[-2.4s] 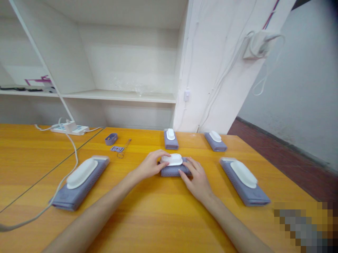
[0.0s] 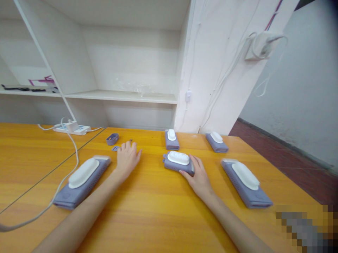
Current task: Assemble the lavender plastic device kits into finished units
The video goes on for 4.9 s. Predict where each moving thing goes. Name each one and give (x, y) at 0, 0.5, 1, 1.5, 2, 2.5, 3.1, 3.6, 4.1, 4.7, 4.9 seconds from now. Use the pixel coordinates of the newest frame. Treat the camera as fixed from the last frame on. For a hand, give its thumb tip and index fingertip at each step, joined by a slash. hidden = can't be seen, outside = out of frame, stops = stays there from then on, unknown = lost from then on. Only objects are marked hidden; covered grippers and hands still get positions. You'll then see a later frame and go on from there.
long metal coil spring: (129, 144) (158, 153) (197, 166) (196, 167) (197, 167) (196, 166) (195, 169) (193, 171) (193, 175) (194, 173) (194, 172)
small slotted lavender plastic plate: (117, 149) (117, 149) (117, 149) (135, 154) (167, 178) (171, 175) (177, 171) (176, 173) stops
left hand: (141, 150)/(137, 147) (149, 153)/(150, 151) (158, 159)/(154, 154) (149, 161)/(144, 161) (165, 181)/(170, 177) (165, 173)/(170, 169) (179, 176)/(175, 165) (180, 180)/(175, 162) (179, 174)/(175, 163) stops
right hand: (184, 170)/(189, 155) (183, 175)/(182, 166) (187, 166)/(184, 168) (186, 167)/(184, 167) (186, 167)/(184, 167) (186, 167)/(184, 168) (184, 170)/(183, 166) (182, 173)/(182, 165) (179, 175)/(178, 168) (180, 174)/(181, 166) (180, 174)/(182, 167)

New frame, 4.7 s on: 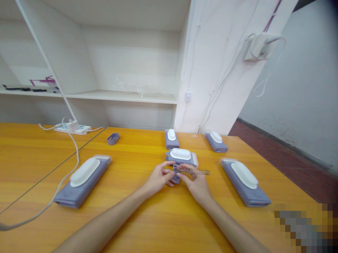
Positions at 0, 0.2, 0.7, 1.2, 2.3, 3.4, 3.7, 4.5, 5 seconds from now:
long metal coil spring: (193, 171) (194, 171) (194, 170) (195, 170) (191, 175) (187, 168) (185, 165) (189, 173) (197, 172)

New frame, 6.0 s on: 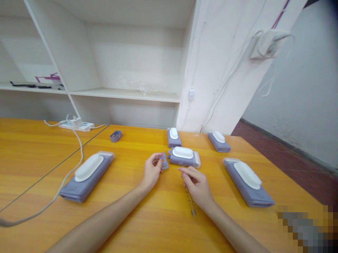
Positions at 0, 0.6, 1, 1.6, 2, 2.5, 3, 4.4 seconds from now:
long metal coil spring: (189, 193) (193, 176) (195, 168) (201, 170) (199, 167) (197, 167) (198, 179) (201, 180)
small slotted lavender plastic plate: (164, 162) (168, 165) (172, 168) (175, 173) (175, 173) (176, 173) stops
left hand: (164, 159)/(163, 155) (170, 164)/(171, 159) (172, 167)/(176, 162) (178, 173)/(179, 167) (180, 176)/(180, 166) (181, 178)/(182, 168) (178, 171)/(179, 165) (178, 173)/(180, 165)
right hand: (184, 174)/(178, 171) (181, 171)/(183, 174) (186, 169)/(185, 170) (186, 167)/(184, 164) (185, 168)/(184, 169) (185, 168)/(185, 170) (181, 174)/(184, 169) (183, 169)/(183, 175)

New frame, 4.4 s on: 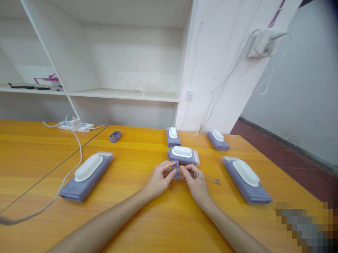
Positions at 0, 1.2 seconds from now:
long metal coil spring: (200, 178) (183, 166)
right hand: (182, 168)/(182, 174) (177, 174)/(176, 170)

